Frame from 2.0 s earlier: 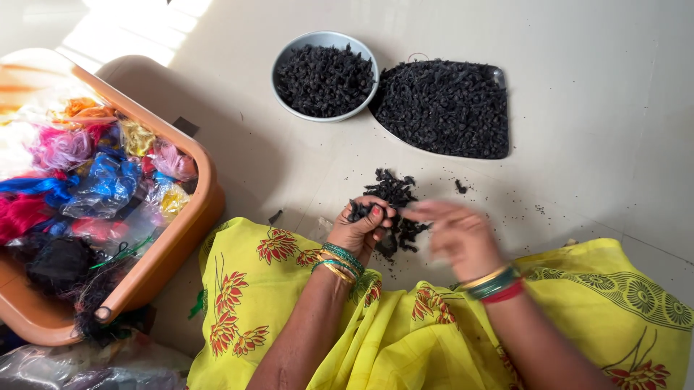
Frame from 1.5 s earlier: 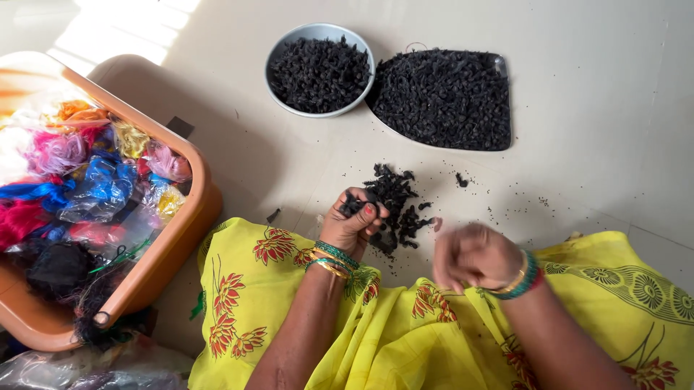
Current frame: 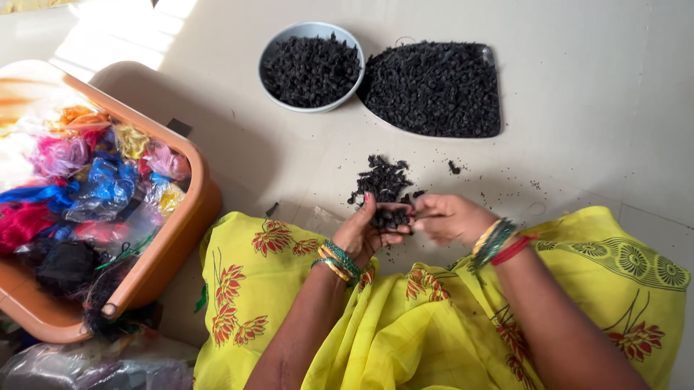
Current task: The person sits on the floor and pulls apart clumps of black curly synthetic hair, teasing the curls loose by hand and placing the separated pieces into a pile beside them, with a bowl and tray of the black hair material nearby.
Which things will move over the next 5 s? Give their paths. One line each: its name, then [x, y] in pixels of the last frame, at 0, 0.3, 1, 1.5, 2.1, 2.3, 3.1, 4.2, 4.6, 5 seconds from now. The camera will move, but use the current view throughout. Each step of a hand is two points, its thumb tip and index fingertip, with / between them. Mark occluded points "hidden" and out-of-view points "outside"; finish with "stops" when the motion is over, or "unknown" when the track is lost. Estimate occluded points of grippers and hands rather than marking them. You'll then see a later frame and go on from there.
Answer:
clump of black curly synthetic hair: [389, 218] [402, 232] [388, 235] [386, 231] [397, 221] [400, 223] [389, 216] [384, 213] [381, 212] [378, 210]
left hand: [367, 195]/[402, 208] [389, 215]/[412, 216] [395, 234]/[394, 232] [394, 216]/[392, 217] [395, 218]/[394, 220] [397, 223]/[396, 221] [390, 203]/[388, 202] [399, 211]/[395, 206] [389, 204]/[382, 200] [379, 198]/[377, 190]
right hand: [417, 224]/[410, 221] [422, 218]/[421, 226] [496, 204]/[494, 193] [426, 206]/[421, 200] [408, 219]/[401, 216] [408, 215]/[407, 209] [401, 238]/[399, 241] [468, 186]/[454, 159] [427, 211]/[419, 182] [416, 226]/[382, 197]

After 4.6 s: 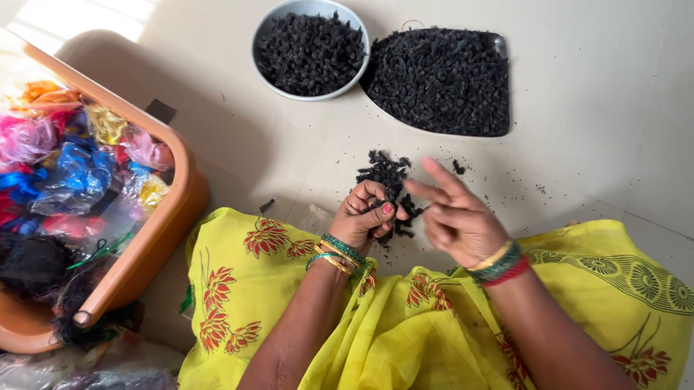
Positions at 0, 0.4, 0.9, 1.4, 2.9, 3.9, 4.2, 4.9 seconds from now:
clump of black curly synthetic hair: [382, 213] [378, 211] [372, 210] [388, 213] [377, 218] [370, 208] [367, 206] [401, 267]
left hand: [390, 204]/[383, 200] [379, 196]/[376, 188] [373, 192]/[372, 187] [406, 215]/[401, 211] [386, 205]/[373, 200] [368, 189]/[367, 185] [369, 189]/[370, 183] [405, 287]/[408, 280]
right hand: [435, 217]/[427, 184] [419, 230]/[386, 200] [527, 195]/[514, 161] [430, 201]/[432, 200] [438, 247]/[424, 242] [417, 223]/[390, 191] [559, 178]/[568, 177] [432, 216]/[422, 212]

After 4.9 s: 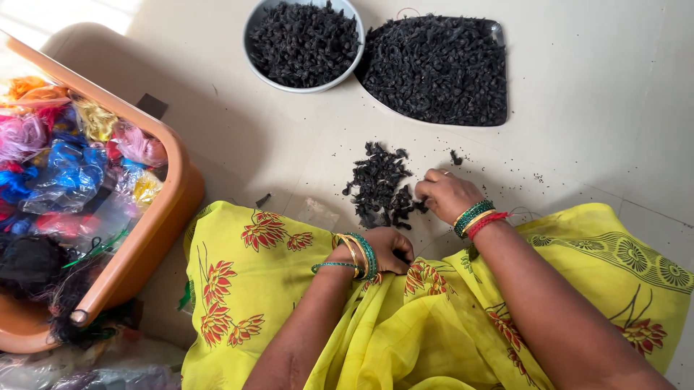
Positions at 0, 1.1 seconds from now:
clump of black curly synthetic hair: [399, 253] [382, 207]
left hand: [404, 273]/[407, 267] [383, 190]/[385, 189]
right hand: [428, 203]/[419, 199] [399, 193]/[400, 185]

